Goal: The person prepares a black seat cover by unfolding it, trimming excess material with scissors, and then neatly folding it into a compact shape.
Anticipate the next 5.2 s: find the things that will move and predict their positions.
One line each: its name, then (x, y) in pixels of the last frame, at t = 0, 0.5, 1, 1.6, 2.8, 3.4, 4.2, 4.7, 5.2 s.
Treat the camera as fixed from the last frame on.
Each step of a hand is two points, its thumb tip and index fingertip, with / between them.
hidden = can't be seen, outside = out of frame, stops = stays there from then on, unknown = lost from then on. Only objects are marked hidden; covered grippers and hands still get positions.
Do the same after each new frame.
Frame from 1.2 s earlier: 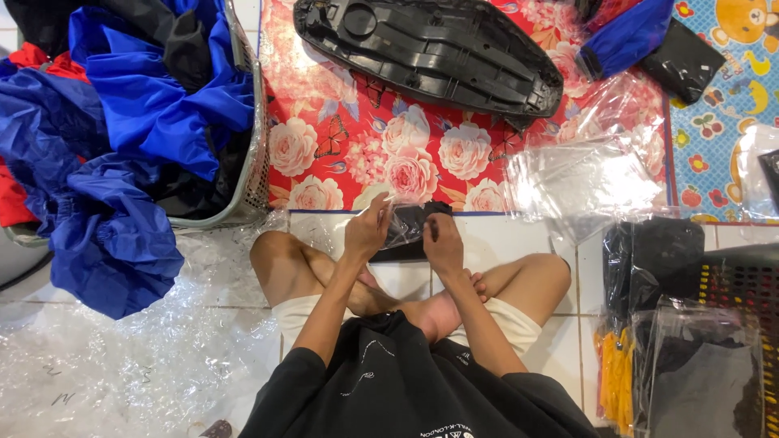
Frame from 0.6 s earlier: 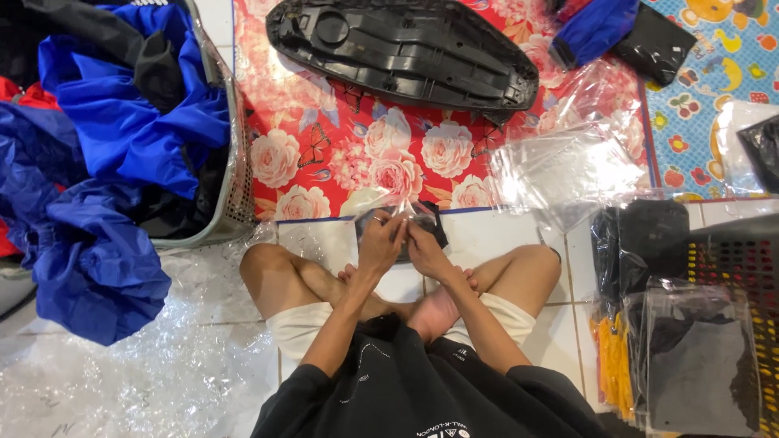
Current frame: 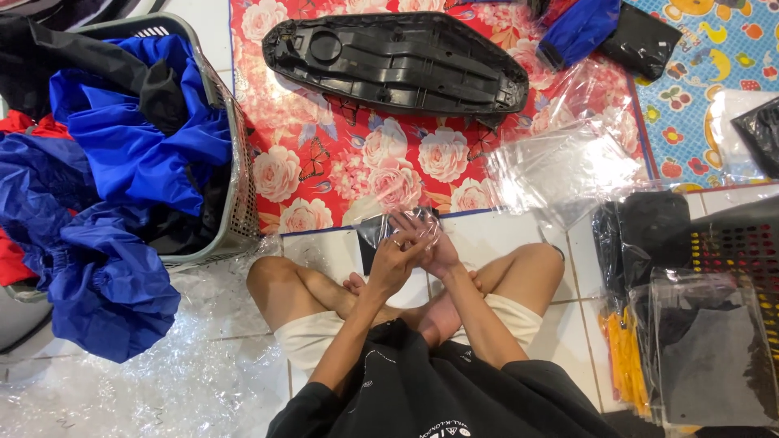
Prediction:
clear plastic bag: (404, 219) (418, 210) (432, 214) (440, 201) (442, 223) (421, 226) (439, 229) (429, 262) (427, 267)
left hand: (422, 249)/(433, 239) (435, 269)/(445, 263) (442, 277)/(412, 245) (412, 247)/(412, 240) (416, 267)/(421, 260) (424, 267)/(410, 272) (390, 281)/(387, 265) (365, 241)/(360, 240) (361, 246)/(352, 238)
right hand: (428, 214)/(402, 206) (437, 208)/(424, 193) (447, 199)/(431, 179) (463, 192)/(441, 171) (454, 188)/(450, 171) (435, 187)/(419, 169) (457, 183)/(441, 162) (439, 225)/(423, 209) (433, 225)/(413, 210)

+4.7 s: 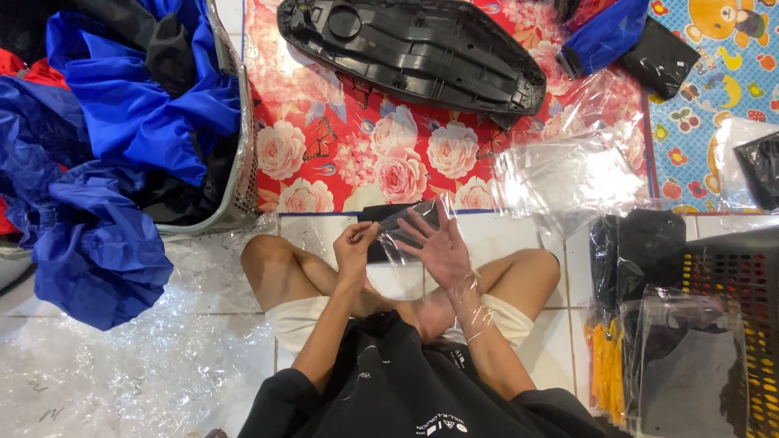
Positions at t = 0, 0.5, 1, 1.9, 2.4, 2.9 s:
clear plastic bag: (438, 253) (435, 258) (429, 274) (424, 280) (423, 282) (430, 284)
left hand: (376, 225)/(371, 223) (372, 229)/(363, 220) (383, 226)/(386, 229) (382, 233)/(387, 237) (383, 234)/(386, 227) (387, 237)/(393, 235)
right hand: (453, 217)/(439, 199) (447, 217)/(429, 200) (408, 237)/(383, 232) (397, 250)/(385, 228) (400, 254)/(387, 231) (411, 254)/(383, 240)

